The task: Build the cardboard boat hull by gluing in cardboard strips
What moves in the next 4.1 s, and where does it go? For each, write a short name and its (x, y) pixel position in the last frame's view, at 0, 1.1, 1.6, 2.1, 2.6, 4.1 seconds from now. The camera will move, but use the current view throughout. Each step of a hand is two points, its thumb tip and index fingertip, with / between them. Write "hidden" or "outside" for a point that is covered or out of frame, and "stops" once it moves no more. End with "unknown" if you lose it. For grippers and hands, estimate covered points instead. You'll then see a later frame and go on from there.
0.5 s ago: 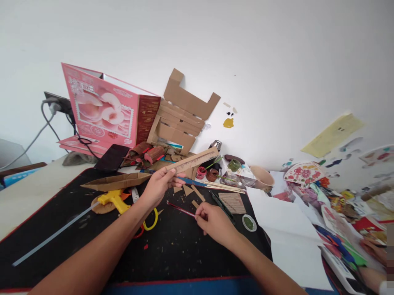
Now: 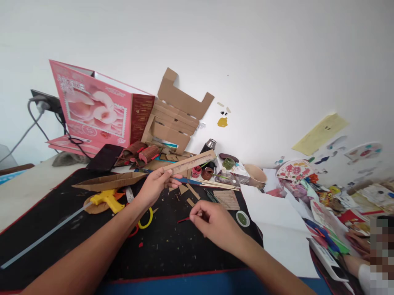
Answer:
cardboard strip with ruler: (188, 164) (208, 188) (212, 191) (210, 193) stops
red pencil: (191, 217) (233, 180) (240, 183) (239, 186) (235, 187) (233, 187)
left hand: (177, 169)/(174, 175) (192, 188)/(186, 195) (195, 191)/(191, 197) stops
right hand: (193, 216)/(192, 220) (218, 180)/(209, 189) (228, 183)/(219, 193) (220, 187)/(213, 196) (215, 188)/(208, 196) (213, 187)/(206, 196)

